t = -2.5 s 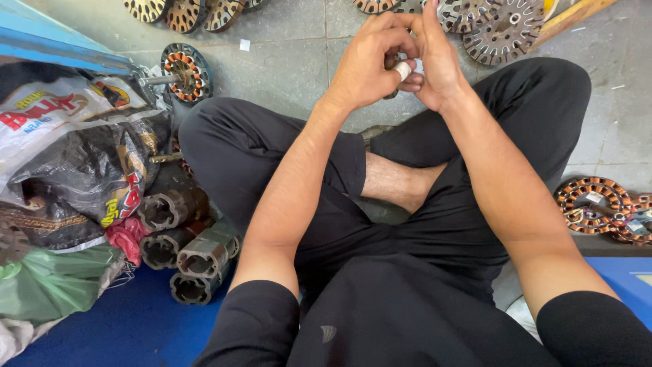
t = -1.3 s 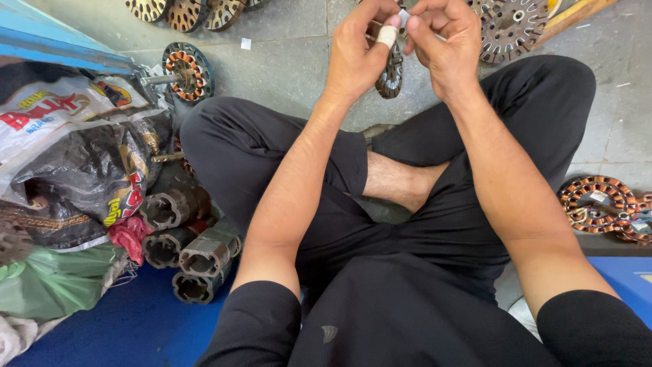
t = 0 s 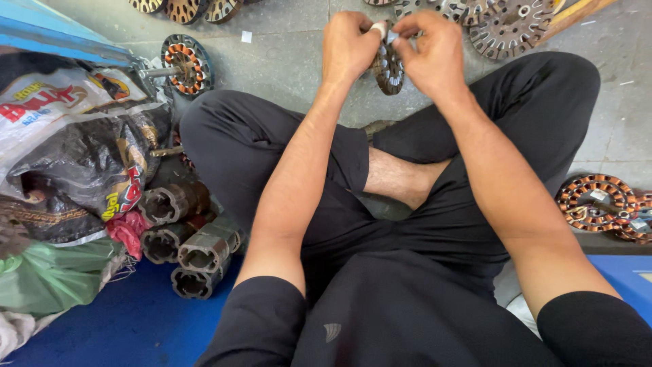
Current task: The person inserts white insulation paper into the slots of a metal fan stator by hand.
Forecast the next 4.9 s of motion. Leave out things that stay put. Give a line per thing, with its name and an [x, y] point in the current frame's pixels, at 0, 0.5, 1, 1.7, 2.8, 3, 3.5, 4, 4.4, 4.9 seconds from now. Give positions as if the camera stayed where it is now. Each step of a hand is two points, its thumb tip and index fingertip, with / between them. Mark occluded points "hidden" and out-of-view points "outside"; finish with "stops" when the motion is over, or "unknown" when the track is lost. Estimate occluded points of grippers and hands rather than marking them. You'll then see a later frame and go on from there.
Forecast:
slotted metal stator with white paper liners: [387, 63] [385, 48] [387, 48] [395, 56] [395, 56] [395, 56] [395, 56] [395, 56] [395, 56] [389, 49]
small stack of white insulation papers: hidden hidden [425, 41] [424, 51] [426, 45] [428, 42] [435, 33] [430, 32] [426, 31] [415, 30]
small white insulation paper piece: hidden hidden hidden hidden [401, 16] [403, 18] [397, 13] [403, 14] [393, 25] [389, 27]
left hand: [383, 21]/[373, 28] [369, 34]/[371, 36] [369, 34]/[370, 33] [385, 35]/[389, 21] [392, 19]/[389, 16] [391, 21]/[390, 13] [393, 14]/outside [399, 18]/[399, 13] [389, 32]/[385, 31] [369, 34]/[370, 19]
right hand: [400, 44]/[401, 32] [393, 43]/[391, 36] [397, 53]/[400, 27] outside/[397, 9] [413, 19]/[416, 15] [411, 19]/[414, 12] [401, 28]/[408, 14] [413, 13]/[414, 9] [402, 32]/[402, 16] [399, 32]/[400, 18]

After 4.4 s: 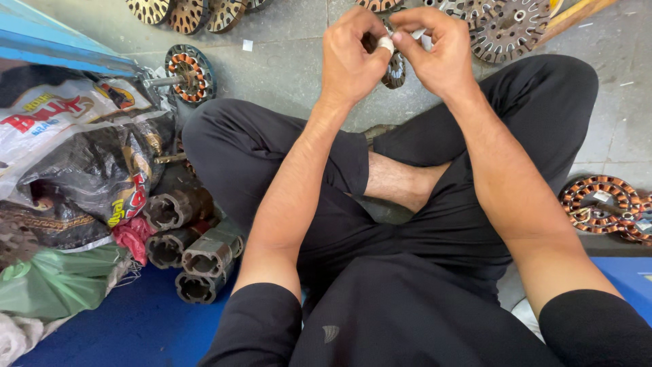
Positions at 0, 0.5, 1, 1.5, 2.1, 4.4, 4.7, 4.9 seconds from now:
slotted metal stator with white paper liners: [393, 63] [387, 55] [383, 61] [386, 61] [387, 62] outside hidden hidden
rusty brown slotted stator with shaft: hidden hidden hidden hidden hidden hidden outside [390, 25]
small stack of white insulation papers: [423, 37] [412, 36] [410, 42] [409, 48] hidden outside outside outside
left hand: [386, 39]/[382, 38] [367, 40]/[367, 26] [371, 51]/[367, 35] [365, 52]/[369, 35] [361, 64]/[370, 34] unknown
right hand: [399, 38]/[399, 23] [396, 38]/[396, 25] [388, 51]/[389, 44] [389, 51]/[391, 45] [397, 64]/[405, 65] outside outside outside

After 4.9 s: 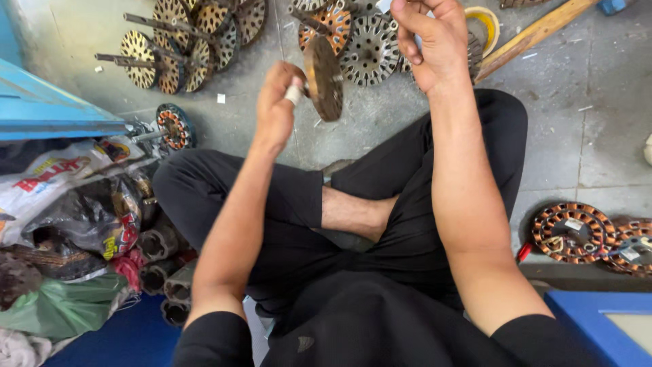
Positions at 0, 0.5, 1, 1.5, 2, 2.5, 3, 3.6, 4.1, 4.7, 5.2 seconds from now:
rusty brown slotted stator with shaft: [323, 79] [337, 96] [322, 106] [322, 106] [322, 106] [318, 98] [320, 100] [315, 103] [310, 105] stops
small stack of white insulation papers: [419, 43] [381, 66] [367, 75] [367, 72] [357, 81] hidden hidden hidden hidden hidden hidden
small white insulation paper piece: [384, 5] [348, 68] [331, 72] [329, 64] [319, 77] [318, 84] [317, 90] hidden hidden hidden hidden
left hand: [298, 81]/[303, 83] [311, 87]/[318, 86] [326, 73]/[324, 69] [322, 69]/[319, 63] [309, 81]/[305, 80] [307, 77]/[306, 73] [306, 80]/[305, 76] [303, 80]/[299, 68] [315, 70]/[319, 62] [311, 70]/[308, 65] [308, 81]/[303, 80]
right hand: [398, 5]/[401, 6] [349, 67]/[356, 63] [333, 77]/[336, 72] [337, 67]/[337, 62] [326, 79]/[322, 70] [318, 89]/[314, 84] [324, 92]/[325, 86] [311, 76]/[313, 75] [324, 57]/[325, 59] [327, 68]/[327, 64] [329, 75]/[331, 73]

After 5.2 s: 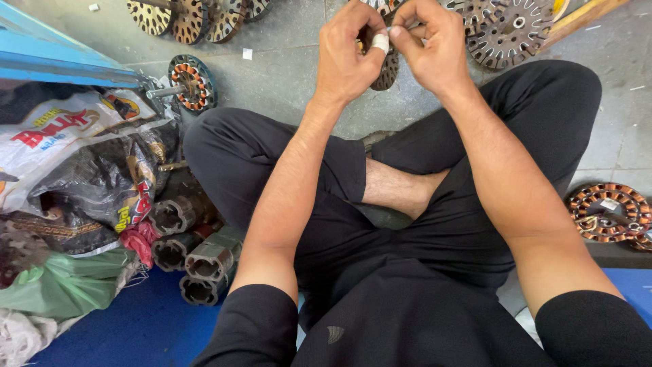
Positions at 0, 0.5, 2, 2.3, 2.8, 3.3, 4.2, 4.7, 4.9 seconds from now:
small stack of white insulation papers: hidden hidden hidden [413, 63] [410, 66] [415, 58] [425, 42] stops
small white insulation paper piece: [388, 30] [387, 25] [373, 59] hidden hidden hidden hidden hidden hidden
small white insulation paper piece: hidden hidden hidden hidden hidden [385, 23] [384, 37] [379, 48] hidden
left hand: [380, 33]/[377, 30] [369, 17]/[360, 14] [353, 56]/[358, 37] [365, 32]/[367, 17] [397, 60]/[396, 53] [377, 25]/[376, 8] [376, 43]/[375, 39] [368, 37]/[360, 31] [370, 41]/[362, 43]
right hand: [396, 30]/[398, 27] [395, 34]/[394, 19] [378, 55]/[377, 48] [426, 0]/[381, 26] outside/[380, 30] [394, 37]/[398, 27] [389, 36]/[388, 28] [383, 50]/[385, 41] [384, 57]/[384, 49]

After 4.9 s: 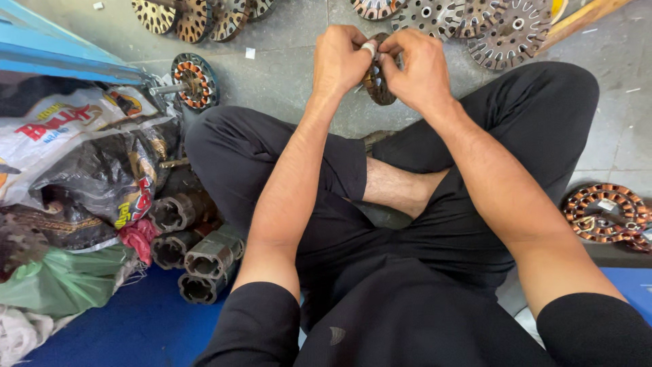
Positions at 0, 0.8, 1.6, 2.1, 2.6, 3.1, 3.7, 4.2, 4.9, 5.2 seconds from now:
rusty brown slotted stator with shaft: [380, 71] [386, 62] [386, 62] [386, 62] [374, 54] [375, 67] [378, 67] [384, 60] stops
small stack of white insulation papers: [431, 42] [436, 43] [438, 39] [430, 41] hidden hidden hidden [413, 67] [419, 64] [422, 63]
small white insulation paper piece: hidden [396, 36] [395, 37] [389, 36] [379, 42] [377, 55] [376, 70] hidden hidden hidden
small white insulation paper piece: hidden hidden hidden hidden hidden hidden hidden hidden [394, 28] [270, 15]
left hand: [372, 41]/[364, 43] [386, 46]/[386, 34] [388, 39]/[386, 34] [376, 41]/[374, 39] [358, 33]/[351, 22] [364, 49]/[360, 41] [364, 50]/[361, 41] [400, 61]/[398, 57] [385, 37]/[389, 28] outside
right hand: [385, 57]/[386, 49] [402, 39]/[407, 21] [400, 43]/[404, 36] [395, 44]/[395, 26] [384, 48]/[385, 34] [381, 62]/[379, 54] [380, 64]/[382, 57] [435, 7]/[388, 17] [403, 29]/[404, 20] [424, 11]/[412, 12]

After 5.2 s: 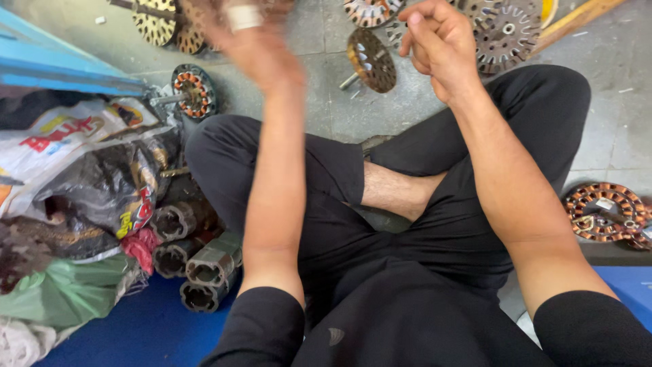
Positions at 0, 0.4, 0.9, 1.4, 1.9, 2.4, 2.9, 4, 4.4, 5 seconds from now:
rusty brown slotted stator with shaft: [372, 60] [372, 60] [372, 60] [372, 60] [372, 60] [372, 60] [372, 60] [375, 75] [368, 84] [371, 83]
small white insulation paper piece: [267, 26] [78, 10] [78, 10] [78, 10] [78, 10] [78, 10] [78, 10] hidden hidden hidden
small white insulation paper piece: hidden hidden hidden [388, 37] [393, 35] [399, 27] [399, 21] hidden hidden [371, 74]
left hand: [245, 11]/outside [411, 71]/[411, 54] [406, 73]/[399, 67] [383, 33]/[382, 26] [388, 29]/[390, 22] [392, 25]/[391, 16] [392, 28]/[391, 18] [362, 45]/[353, 37] [364, 54]/[360, 49] [365, 56]/[361, 54]
right hand: [417, 18]/[406, 19] outside/[395, 13] [443, 2]/[389, 14] [394, 37]/[396, 30] [397, 36]/[403, 30] [405, 23]/[409, 24] [403, 22]/[406, 18] [379, 62]/[380, 50] [378, 68]/[378, 59] [379, 71]/[380, 65]

